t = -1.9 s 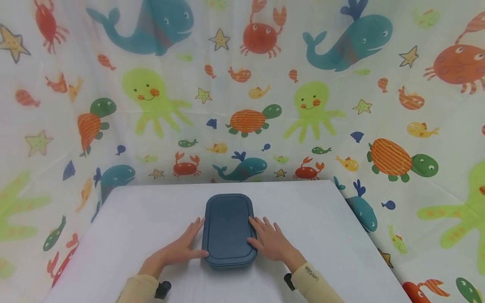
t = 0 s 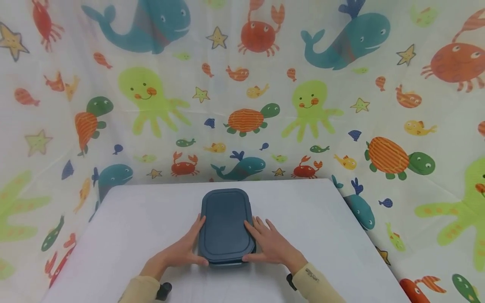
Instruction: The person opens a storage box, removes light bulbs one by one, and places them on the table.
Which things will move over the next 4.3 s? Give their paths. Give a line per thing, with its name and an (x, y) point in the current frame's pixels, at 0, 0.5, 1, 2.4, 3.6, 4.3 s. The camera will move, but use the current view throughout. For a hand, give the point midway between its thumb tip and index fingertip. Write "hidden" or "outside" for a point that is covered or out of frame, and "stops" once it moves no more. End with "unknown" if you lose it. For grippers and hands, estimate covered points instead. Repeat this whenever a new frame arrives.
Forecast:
dark blue box lid: (226, 224) (214, 224) (203, 227) (178, 231) (159, 236) (161, 239)
left hand: (203, 238) (189, 241) unknown

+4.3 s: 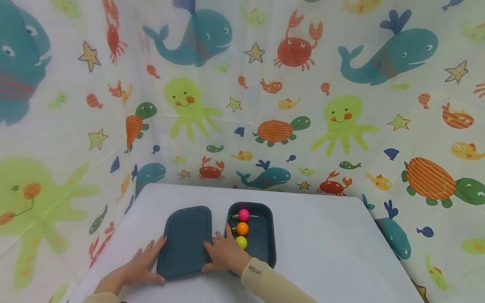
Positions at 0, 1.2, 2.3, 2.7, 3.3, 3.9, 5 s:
dark blue box lid: (186, 241) (187, 251) stops
left hand: (160, 261) (183, 255) (225, 256) unknown
right hand: (199, 260) (209, 254) (235, 235) (240, 232) (244, 228) (247, 223) (242, 218)

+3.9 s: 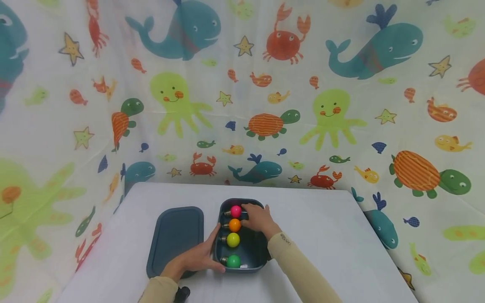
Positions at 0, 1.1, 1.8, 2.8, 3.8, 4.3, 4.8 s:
pink light bulb: (235, 211) (234, 211) (234, 212) (239, 209) (263, 193) (282, 203) (282, 209)
right hand: (236, 215) (232, 210) (231, 211) (236, 210) (261, 192) (280, 202) (281, 210)

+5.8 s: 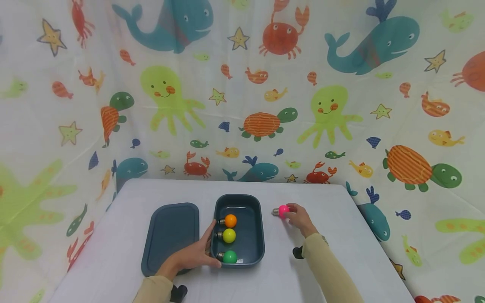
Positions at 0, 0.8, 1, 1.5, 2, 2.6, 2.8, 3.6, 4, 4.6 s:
right hand: (282, 210) (283, 198) (275, 195) (253, 194) (239, 200) (233, 210) (230, 213) (226, 219) stops

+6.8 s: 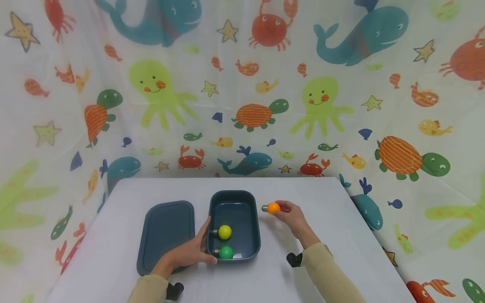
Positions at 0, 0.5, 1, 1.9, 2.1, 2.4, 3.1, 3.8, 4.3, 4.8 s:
orange light bulb: (272, 209) (278, 213) (278, 217) stops
right hand: (271, 208) (276, 212) (277, 216) (280, 217) (283, 212) (284, 202) (258, 199) (241, 202) (236, 205) (231, 211)

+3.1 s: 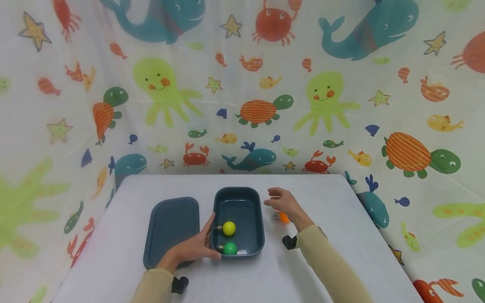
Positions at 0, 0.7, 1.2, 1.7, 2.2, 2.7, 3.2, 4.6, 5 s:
yellow light bulb: (228, 228) (228, 228) (228, 228) (228, 228) (228, 228) (227, 227) (227, 227) (250, 207) (265, 205)
right hand: (263, 196) (245, 199) (240, 202) (235, 208) (229, 214) (225, 223) (222, 227) (247, 206) (263, 204)

